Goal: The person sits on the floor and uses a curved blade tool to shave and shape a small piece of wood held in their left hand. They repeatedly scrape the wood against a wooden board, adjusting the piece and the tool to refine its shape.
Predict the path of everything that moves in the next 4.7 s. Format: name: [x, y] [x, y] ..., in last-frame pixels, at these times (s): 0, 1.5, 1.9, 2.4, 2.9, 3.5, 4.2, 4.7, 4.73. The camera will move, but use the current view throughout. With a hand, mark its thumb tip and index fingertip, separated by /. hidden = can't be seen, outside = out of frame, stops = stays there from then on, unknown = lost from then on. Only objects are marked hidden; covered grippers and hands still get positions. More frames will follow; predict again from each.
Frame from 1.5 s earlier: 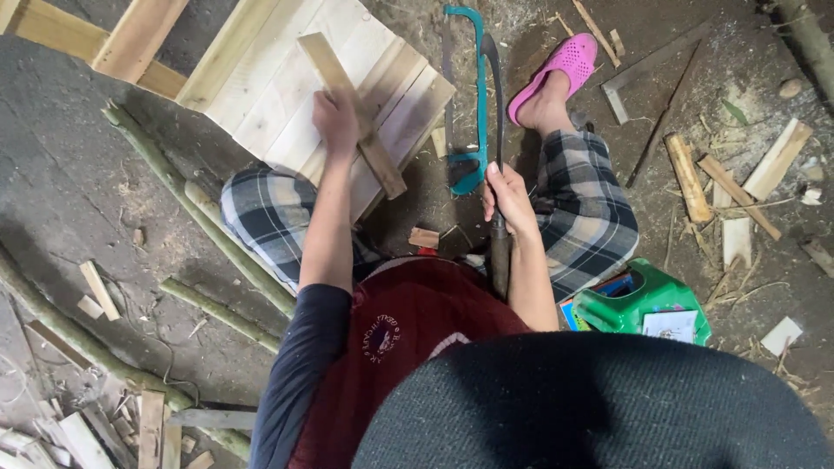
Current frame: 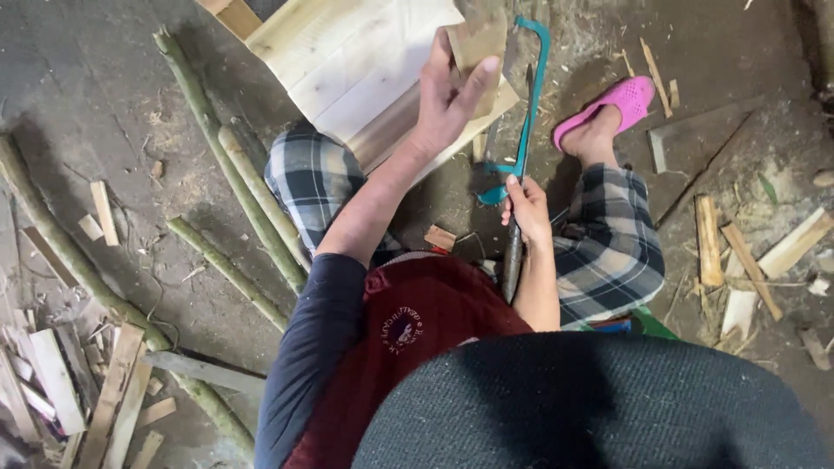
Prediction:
short flat wooden slat: [477, 65] [496, 70] [483, 84] [490, 82] [491, 90] [497, 96] [490, 69] [502, 60] [504, 59]
curved dark billhook knife: [520, 167] [516, 163] [520, 163] [520, 162] [519, 163] [520, 163] [519, 160] [509, 137] [511, 136]
left hand: [491, 65]/[479, 35] [498, 58]/[526, 39] [477, 62]/[506, 50] [482, 53]/[512, 36] [491, 72]/[520, 54] [501, 81]/[529, 65] [483, 30]/[513, 14] [499, 4]/[514, 22] [499, 4]/[516, 23]
right hand: [509, 178]/[510, 193] [504, 176]/[503, 184] [507, 177]/[506, 183] [506, 176]/[506, 187] [506, 177]/[506, 186] [508, 178]/[507, 184] [509, 173]/[504, 184] [514, 156]/[493, 163] [514, 152]/[494, 161]

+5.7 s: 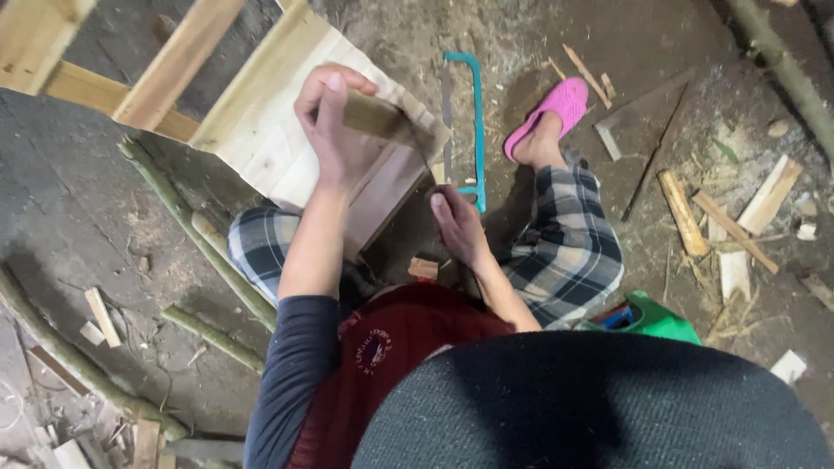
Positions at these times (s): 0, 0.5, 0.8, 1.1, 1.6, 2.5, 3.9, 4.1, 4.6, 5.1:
short flat wooden slat: [374, 119] [390, 130] [388, 131] [383, 130] [378, 144] [390, 152] [385, 144] [401, 140] [412, 127] [407, 137]
curved dark billhook knife: [431, 176] [457, 175] [435, 185] [435, 189] [444, 188] [459, 184] [418, 181] [425, 175] [441, 166] [444, 166]
left hand: [340, 80]/[364, 91] [358, 99]/[379, 104] [364, 95]/[374, 85] [389, 97]/[390, 86] [378, 110]/[381, 101] [330, 100]/[354, 119] [323, 148]/[335, 121] [359, 145]/[353, 111] [361, 119]/[364, 92] [356, 128]/[356, 103]
right hand: [438, 197]/[433, 208] [458, 183]/[457, 200] [446, 205]/[437, 215] [444, 212]/[437, 223] [450, 207]/[438, 210] [466, 197]/[449, 206] [426, 195]/[423, 196] [434, 192]/[427, 202] [442, 179]/[432, 195] [441, 179]/[438, 179]

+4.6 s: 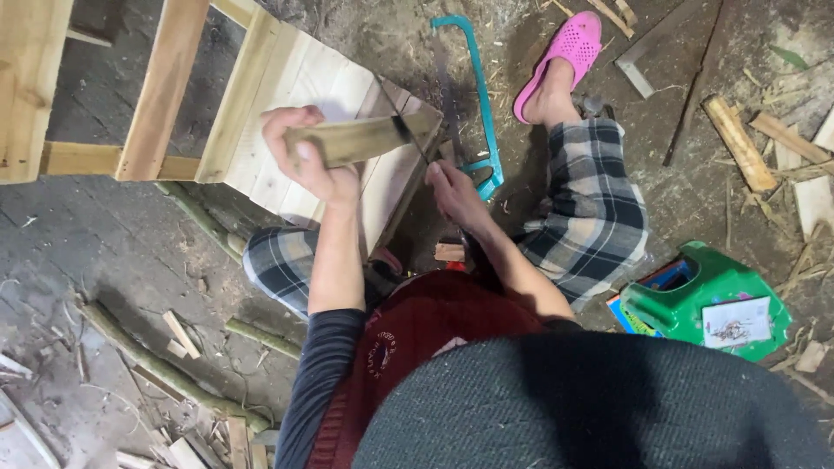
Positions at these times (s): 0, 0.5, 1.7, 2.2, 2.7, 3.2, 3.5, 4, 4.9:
short flat wooden slat: [361, 138] [361, 148] [364, 137] [362, 140] [364, 142] [383, 122] [378, 125] [369, 127] [363, 133]
curved dark billhook knife: [425, 156] [432, 152] [432, 147] [426, 153] [417, 163] [427, 147] [420, 152] [437, 143] [435, 143]
left hand: [302, 147]/[304, 113] [301, 155]/[301, 126] [295, 138]/[307, 107] [284, 144]/[290, 113] [288, 146]/[297, 116] [321, 136]/[334, 102] [307, 133]/[316, 100] [295, 123]/[297, 95] [291, 132]/[296, 105]
right hand: [427, 170]/[423, 188] [430, 168]/[430, 166] [436, 157]/[430, 175] [430, 164]/[426, 178] [425, 170]/[421, 177] [437, 157]/[429, 174] [431, 159]/[428, 179] [441, 153]/[433, 170] [439, 155]/[431, 171]

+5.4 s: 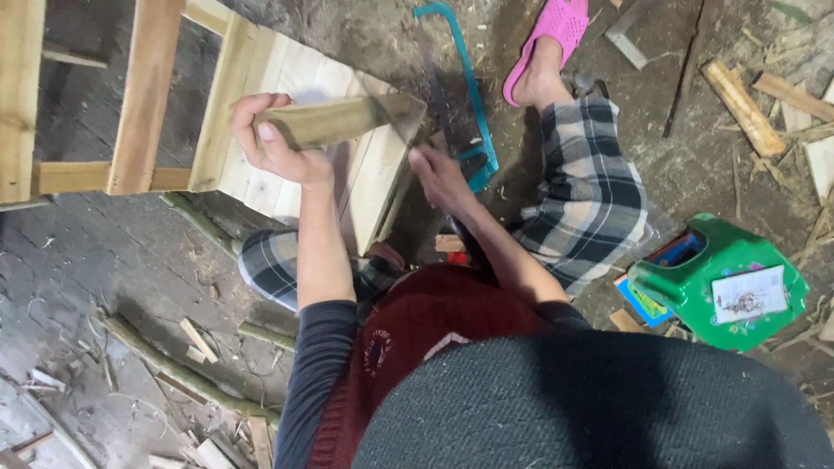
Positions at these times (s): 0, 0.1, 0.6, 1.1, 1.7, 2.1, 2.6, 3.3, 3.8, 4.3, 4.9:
short flat wooden slat: [334, 120] [332, 124] [334, 122] [344, 122] [342, 128] [337, 124] [336, 130] [319, 128] [328, 129] [341, 136] [341, 147]
curved dark billhook knife: [408, 143] [421, 133] [415, 137] [394, 164] [429, 137] [389, 176] [385, 179] [421, 135] [407, 157] [374, 196] [406, 175]
left hand: [260, 131]/[266, 105] [259, 128]/[264, 103] [263, 133]/[270, 105] [266, 117]/[293, 101] [263, 120]/[292, 115] [249, 104]/[266, 108] [250, 119]/[269, 131] [223, 120]/[244, 131] [226, 118]/[256, 126] [246, 134]/[274, 144] [253, 143]/[281, 153]
right hand: [415, 156]/[415, 172] [422, 147]/[421, 163] [421, 148]/[420, 170] [411, 179]/[414, 195] [434, 146]/[428, 160] [404, 196]/[402, 192] [402, 191]/[396, 195] [426, 144]/[423, 165] [407, 170]/[406, 176] [398, 213]/[390, 218] [412, 185]/[409, 201]

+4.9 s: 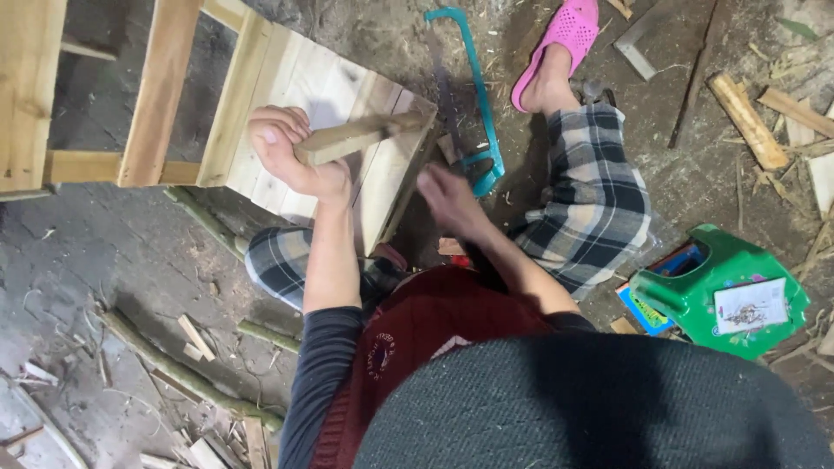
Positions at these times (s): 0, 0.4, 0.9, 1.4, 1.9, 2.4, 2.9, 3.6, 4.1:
short flat wooden slat: [354, 135] [357, 129] [342, 121] [339, 142] [332, 141] [356, 127] [330, 127] [251, 158] [250, 161]
curved dark billhook knife: [416, 167] [421, 157] [432, 134] [410, 155] [420, 146] [401, 147] [449, 119] [465, 122] [454, 124]
left hand: [265, 128]/[293, 140] [266, 125]/[295, 139] [242, 101]/[265, 109] [241, 135]/[230, 137] [244, 138]/[243, 142] [265, 118]/[289, 136] [226, 141]/[255, 158] [179, 226]/[200, 182] [184, 221]/[216, 188]
right hand: [422, 176]/[418, 193] [425, 170]/[420, 185] [436, 149]/[431, 161] [418, 174]/[413, 179] [430, 159]/[425, 179] [412, 156]/[413, 166] [451, 127]/[444, 147] [467, 126]/[462, 141] [458, 129]/[452, 144]

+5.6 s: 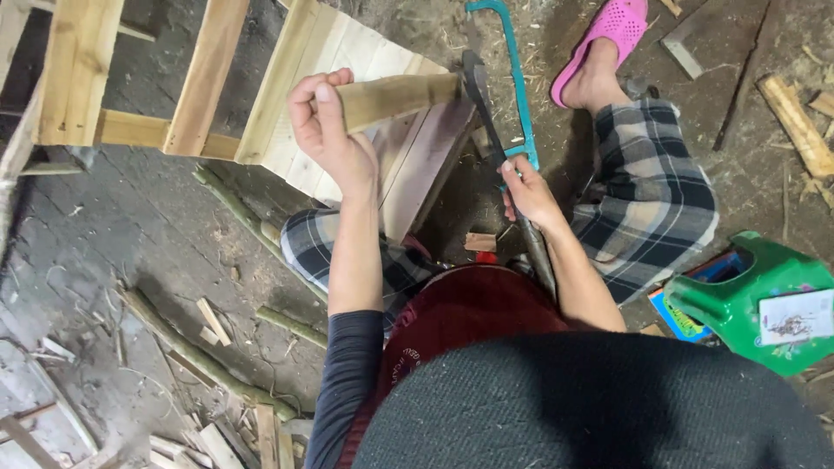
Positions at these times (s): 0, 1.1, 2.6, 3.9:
short flat wooden slat: [394, 98] [428, 102] [420, 100] [414, 100]
curved dark billhook knife: [500, 152] [433, 174] [493, 140] [484, 143]
left hand: [328, 93]/[323, 86] [336, 99]/[340, 106] [340, 86]/[342, 94] [343, 89]/[354, 98]
right hand: [503, 164]/[502, 177] [457, 191]/[458, 206] [494, 151]/[488, 172] [490, 150]/[486, 176]

